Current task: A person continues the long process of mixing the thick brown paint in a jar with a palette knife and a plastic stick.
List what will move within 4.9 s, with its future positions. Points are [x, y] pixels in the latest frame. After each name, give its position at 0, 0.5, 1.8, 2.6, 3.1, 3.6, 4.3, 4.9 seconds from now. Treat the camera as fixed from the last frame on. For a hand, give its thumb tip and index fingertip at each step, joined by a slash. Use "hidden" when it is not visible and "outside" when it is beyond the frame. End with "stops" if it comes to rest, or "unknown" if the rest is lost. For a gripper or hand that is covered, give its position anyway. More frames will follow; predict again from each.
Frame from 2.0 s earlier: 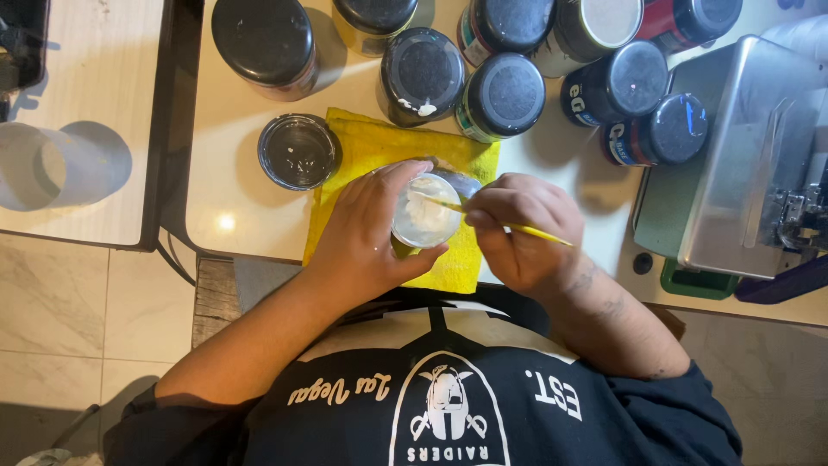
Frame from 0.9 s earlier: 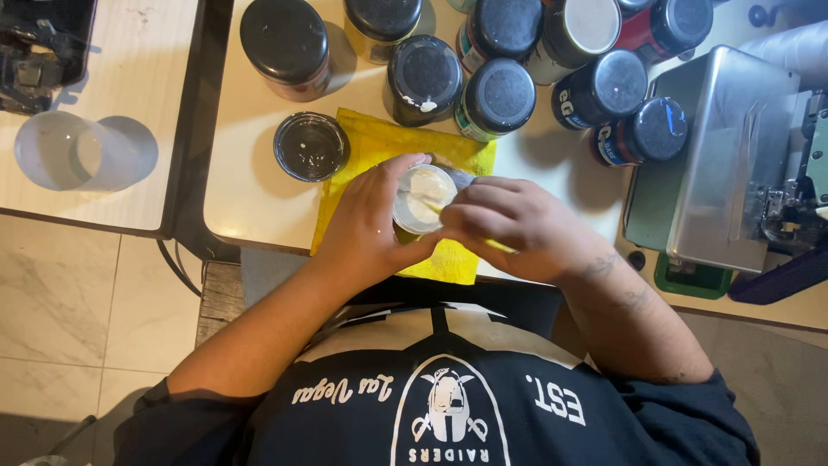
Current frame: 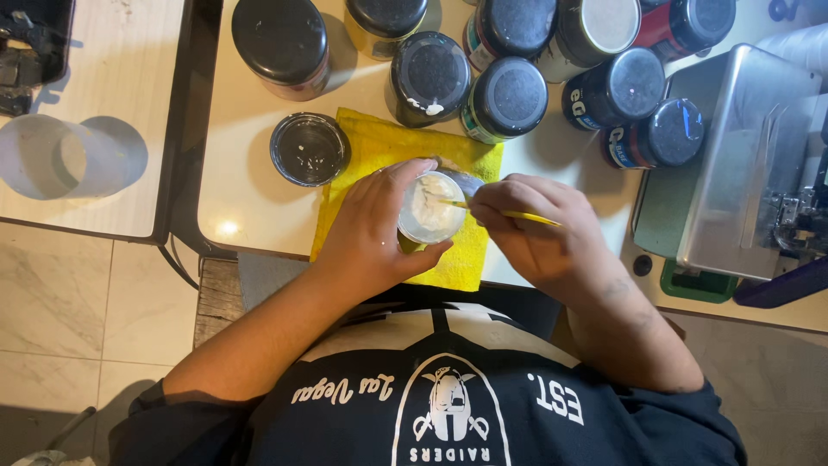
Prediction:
yellow plastic stick: [502, 212] [495, 210] [516, 216] [475, 266] [497, 242] [482, 170] [515, 213] [488, 217]
right hand: [479, 204]/[474, 204] [470, 201]/[464, 203] [492, 210]/[485, 210] [448, 258]/[437, 250] [480, 242]/[468, 232] [463, 158]/[461, 181] [534, 201]/[506, 207] [464, 207]/[457, 215]

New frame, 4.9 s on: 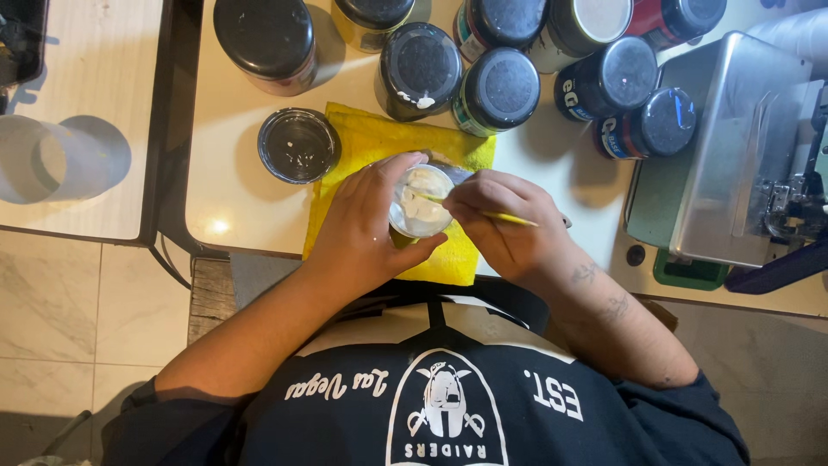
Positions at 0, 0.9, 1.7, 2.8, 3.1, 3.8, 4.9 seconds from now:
yellow plastic stick: [481, 211] [470, 195] [475, 207] [460, 166] [477, 195] [496, 209] [488, 206]
right hand: [457, 201]/[450, 210] [444, 192]/[441, 190] [447, 211]/[453, 202] [439, 167]/[436, 165] [451, 187]/[440, 193] [475, 205]/[465, 211] [469, 217]/[460, 221]

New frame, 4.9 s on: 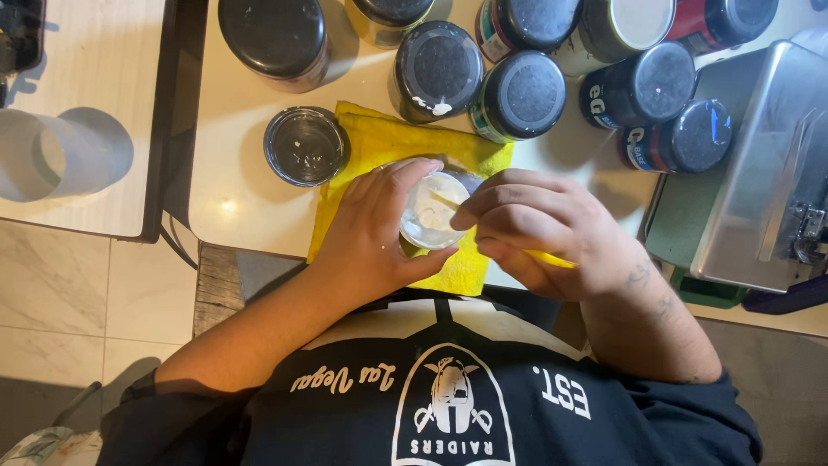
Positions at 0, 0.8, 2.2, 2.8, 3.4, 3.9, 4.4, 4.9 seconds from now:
yellow plastic stick: [505, 232] [521, 208] [498, 230] [481, 197] [474, 148] [480, 234] [461, 231] [473, 222]
right hand: [483, 243]/[473, 244] [489, 191]/[471, 206] [465, 226]/[466, 250] [455, 192]/[452, 201] [444, 133]/[434, 160] [446, 222]/[445, 232] [558, 196]/[503, 231] [540, 260]/[512, 275]

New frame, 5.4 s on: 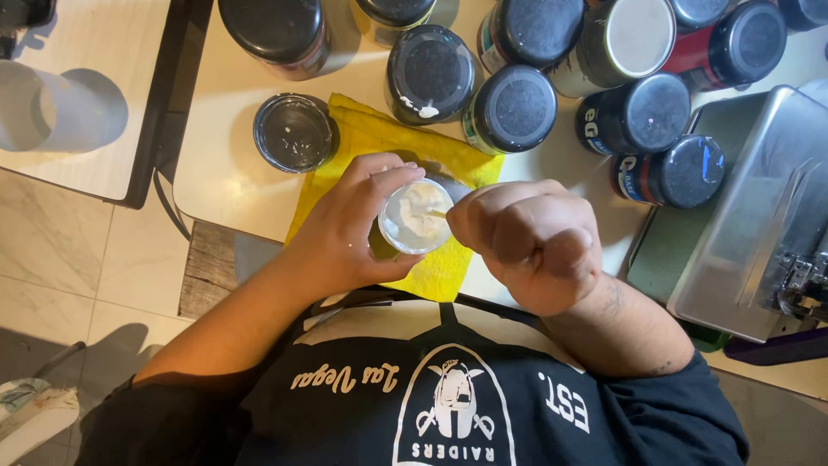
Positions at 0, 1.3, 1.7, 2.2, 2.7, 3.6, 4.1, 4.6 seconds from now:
yellow plastic stick: [440, 215] [493, 257] [432, 218] [424, 216] [430, 210] [479, 235] [509, 251] [407, 206]
right hand: [570, 231]/[531, 269] [461, 265]/[451, 288] [559, 267]/[522, 292] [519, 241]/[504, 274] [547, 202]/[500, 246] [480, 246]/[468, 271] [478, 245]/[465, 267] [487, 232]/[481, 258]

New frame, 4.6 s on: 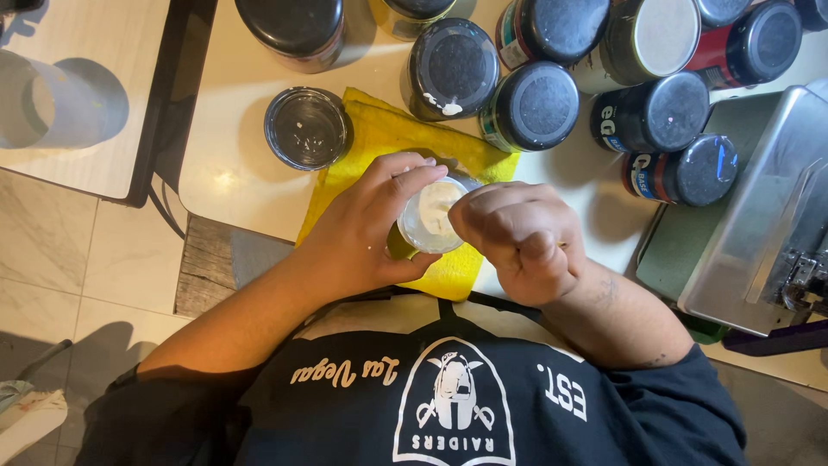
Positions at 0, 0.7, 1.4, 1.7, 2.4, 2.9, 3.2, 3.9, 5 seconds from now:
right hand: [540, 238]/[516, 261] [555, 225]/[520, 251] [603, 248]/[548, 261] [600, 225]/[537, 256] [573, 246]/[524, 273] [575, 280]/[524, 288] [562, 281]/[513, 285] [572, 287]/[523, 292] [565, 214]/[514, 252]

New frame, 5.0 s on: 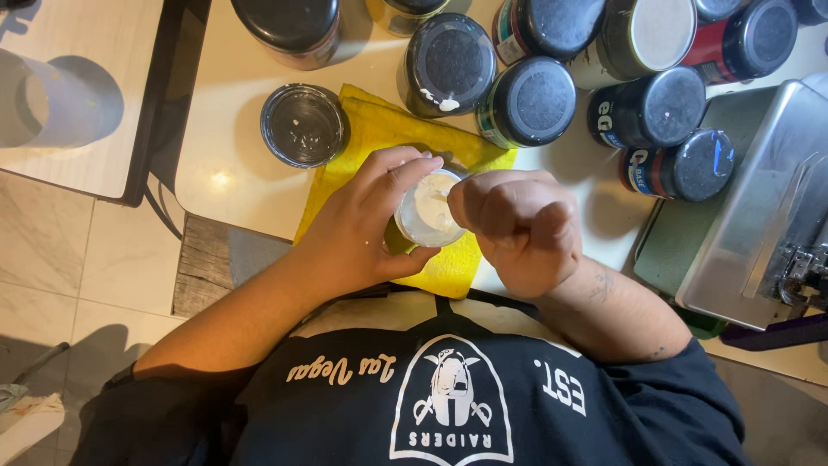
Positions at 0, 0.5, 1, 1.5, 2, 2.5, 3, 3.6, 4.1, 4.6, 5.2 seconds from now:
yellow plastic stick: [441, 197] [451, 207] [449, 205] [439, 207] [462, 211] [484, 216] [510, 243] [449, 205] [462, 213] [451, 210] [501, 211]
right hand: [562, 208]/[511, 247] [590, 252]/[530, 268] [567, 245]/[532, 263] [536, 240]/[519, 263] [498, 228]/[492, 251] [512, 202]/[487, 249] [481, 241]/[467, 269] [541, 212]/[508, 248] [611, 228]/[531, 263] [579, 176]/[520, 226] [559, 193]/[506, 235]

